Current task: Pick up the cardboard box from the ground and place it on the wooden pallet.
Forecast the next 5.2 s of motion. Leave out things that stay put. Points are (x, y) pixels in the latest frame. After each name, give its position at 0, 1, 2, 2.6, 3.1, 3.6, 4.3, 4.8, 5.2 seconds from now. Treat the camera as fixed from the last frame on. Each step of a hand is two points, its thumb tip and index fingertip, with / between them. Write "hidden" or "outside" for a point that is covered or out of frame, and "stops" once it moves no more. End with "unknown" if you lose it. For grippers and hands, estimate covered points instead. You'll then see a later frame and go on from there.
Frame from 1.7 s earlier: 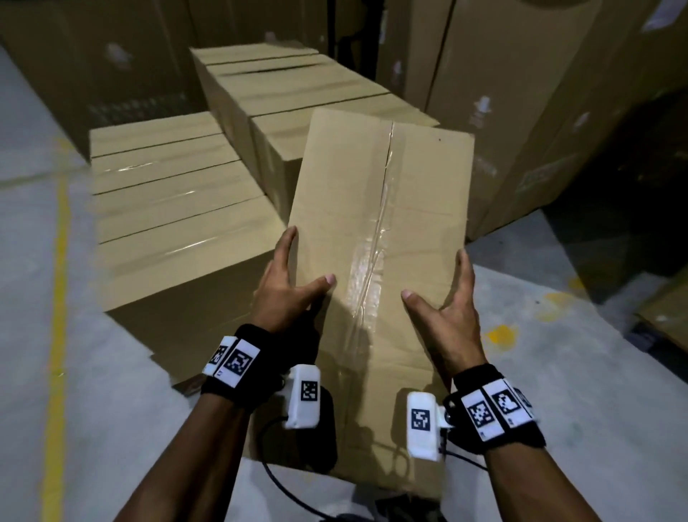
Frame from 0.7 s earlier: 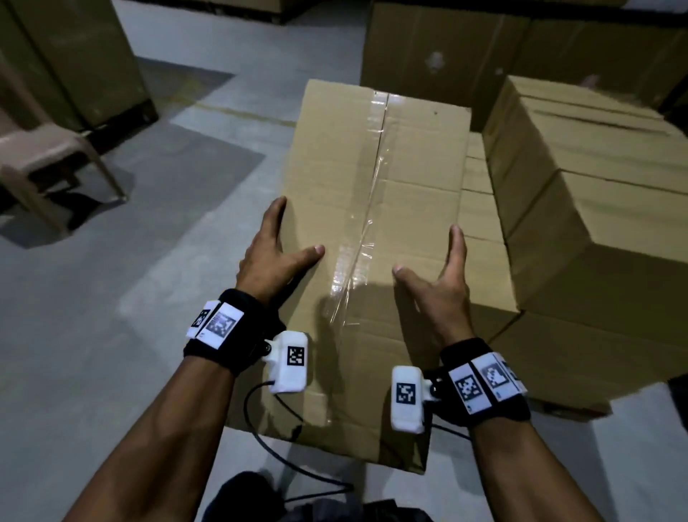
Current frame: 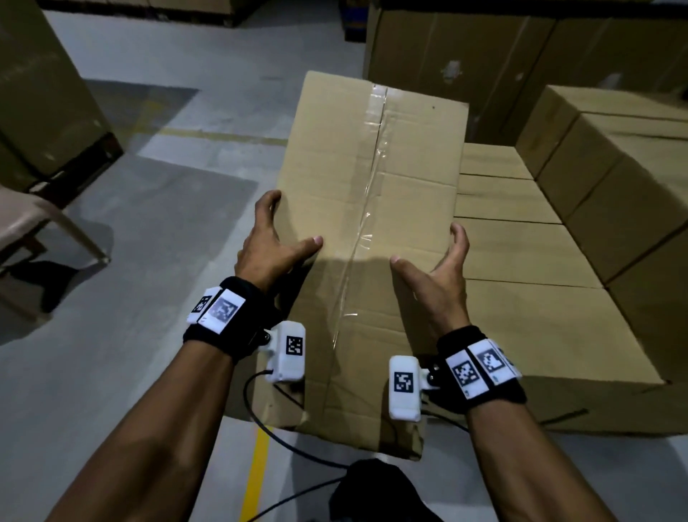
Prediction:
taped brown cardboard box: (360, 253) (371, 105) (447, 95) (459, 102) (475, 108) (479, 107) (475, 95) (463, 73) (454, 73)
left hand: (320, 239)/(280, 192) (362, 85)/(353, 68) (453, 74)/(459, 65) (470, 83)/(478, 79) (486, 86)/(493, 83) (488, 86)/(495, 82) (484, 77)/(495, 74) (450, 78)/(461, 82) (421, 90)/(447, 85)
right hand: (397, 258)/(455, 222) (387, 102)/(423, 103) (460, 87)/(487, 98) (469, 87)/(498, 111) (488, 96)/(514, 116) (493, 97)/(518, 115) (486, 89)/(506, 98) (441, 82)/(458, 88) (422, 92)/(448, 90)

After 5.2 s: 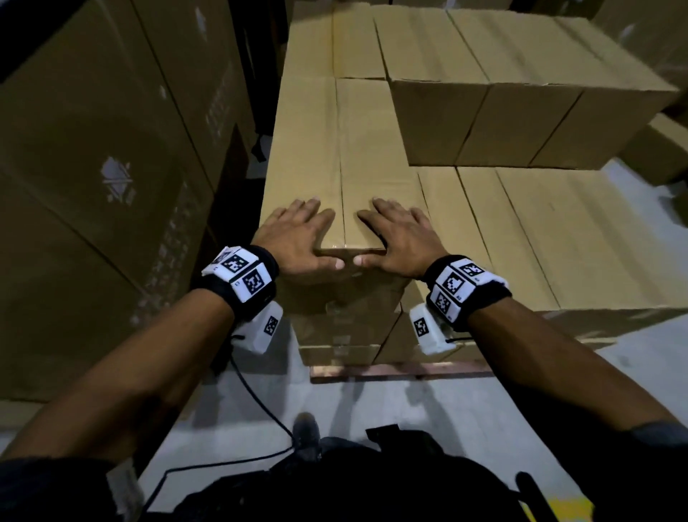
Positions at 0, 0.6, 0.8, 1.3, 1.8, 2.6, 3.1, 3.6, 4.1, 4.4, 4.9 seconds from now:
left hand: (342, 260)/(329, 207) (349, 253)/(338, 205) (358, 237)/(333, 205) (305, 158)/(281, 157) (313, 157)/(284, 142) (309, 162)/(286, 143) (320, 164)/(294, 142) (357, 239)/(340, 213) (333, 249)/(321, 209) stops
right hand: (354, 257)/(361, 209) (368, 252)/(372, 207) (364, 255)/(369, 210) (376, 170)/(406, 159) (377, 167)/(395, 169) (377, 171)/(401, 169) (393, 171)/(411, 154) (378, 247)/(384, 213) (395, 248)/(393, 216) (397, 245)/(394, 214) (402, 250)/(403, 215)

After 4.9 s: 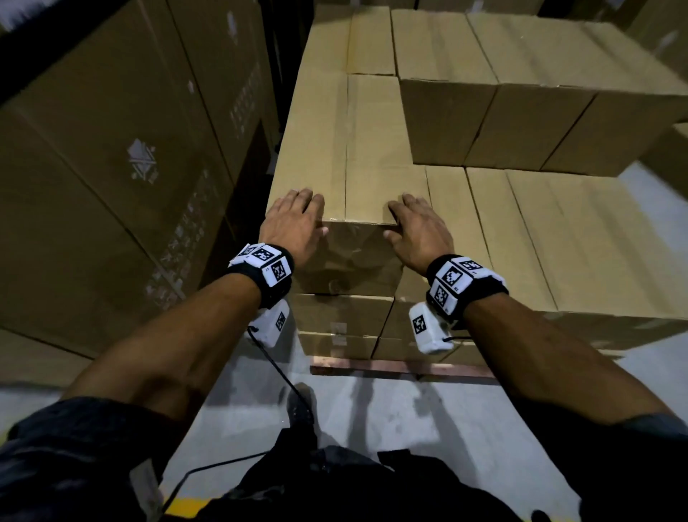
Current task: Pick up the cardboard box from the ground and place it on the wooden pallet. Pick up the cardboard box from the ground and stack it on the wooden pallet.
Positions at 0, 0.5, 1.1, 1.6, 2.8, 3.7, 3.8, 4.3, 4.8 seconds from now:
left hand: (325, 227)/(318, 193) (340, 254)/(336, 217) (442, 401)/(449, 356) outside outside outside outside outside outside
right hand: (389, 232)/(394, 199) (412, 262)/(427, 231) (519, 455)/(541, 436) outside outside outside outside outside outside

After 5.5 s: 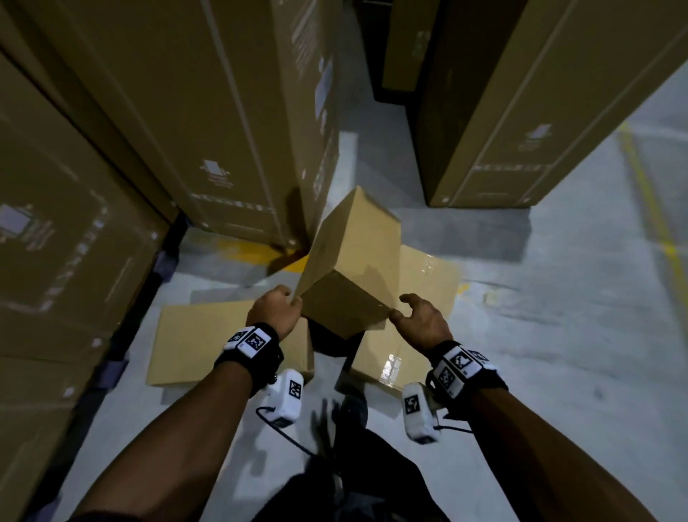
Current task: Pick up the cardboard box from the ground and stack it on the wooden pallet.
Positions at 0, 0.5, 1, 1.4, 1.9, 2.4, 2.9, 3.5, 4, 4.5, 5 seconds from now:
taped brown cardboard box: (351, 262) (351, 262) (351, 262) (341, 259) (344, 259) (359, 246) (376, 241) (421, 270) (420, 273) (432, 328) outside
left hand: (297, 298)/(288, 293) (269, 247)/(265, 253) (294, 242)/(285, 252) (312, 247)/(307, 259) (324, 244)/(316, 263) (343, 232)/(321, 229) (365, 240)/(345, 215) (409, 252)/(401, 220) (410, 256)/(405, 223) (408, 307)/(423, 246) outside/(613, 430)
right hand: (390, 309)/(401, 297) (348, 246)/(365, 248) (345, 227)/(364, 224) (332, 229)/(363, 220) (355, 232)/(373, 220) (393, 236)/(391, 217) (399, 238)/(420, 225) (432, 271)/(469, 274) (433, 275)/(471, 282) (429, 359)/(501, 395) outside

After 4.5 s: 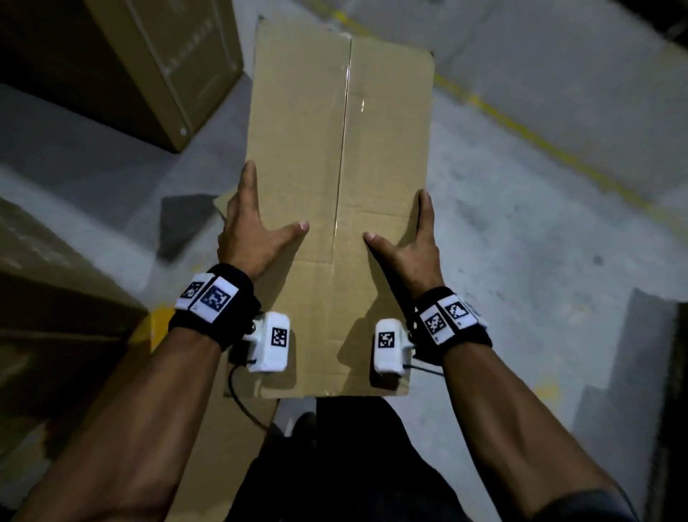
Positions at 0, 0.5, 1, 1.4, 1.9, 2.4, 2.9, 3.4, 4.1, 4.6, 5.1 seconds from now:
taped brown cardboard box: (335, 215) (601, 221) outside outside outside outside outside outside outside outside outside
left hand: (308, 222)/(247, 161) (576, 216)/(522, 114) outside outside outside outside outside outside outside outside outside
right hand: (373, 233)/(432, 189) (653, 260)/outside outside outside outside outside outside outside outside outside outside

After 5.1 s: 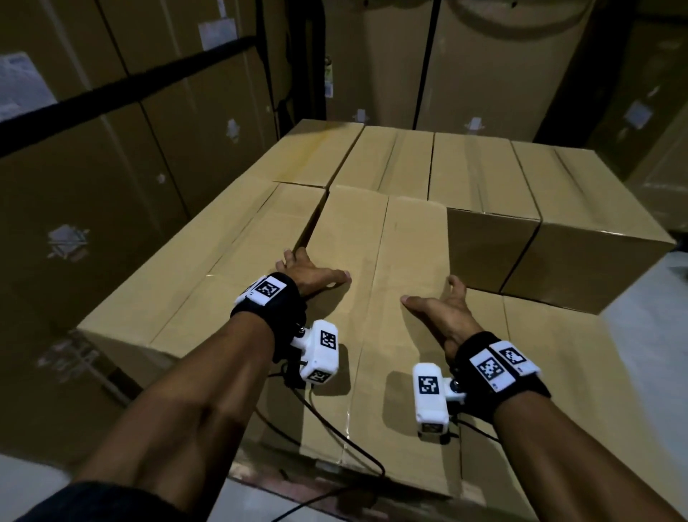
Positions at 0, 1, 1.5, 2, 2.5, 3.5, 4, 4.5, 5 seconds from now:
taped brown cardboard box: (369, 323) (352, 310) (342, 308) (321, 326) (316, 331) (316, 322) (315, 320) (316, 320) (313, 329)
left hand: (346, 273)/(297, 248) (325, 272)/(297, 250) (309, 292)/(296, 300) (245, 393)/(262, 338) (244, 397)/(258, 335) (242, 380)/(254, 331) (240, 378)/(250, 330) (242, 378)/(251, 332) (241, 405)/(247, 346)
right hand: (399, 298)/(444, 273) (383, 288)/(424, 267) (377, 315)/(404, 289) (324, 400)/(367, 350) (321, 415)/(363, 363) (326, 403)/(365, 352) (328, 398)/(366, 350) (327, 398)/(366, 351) (329, 426)/(357, 375)

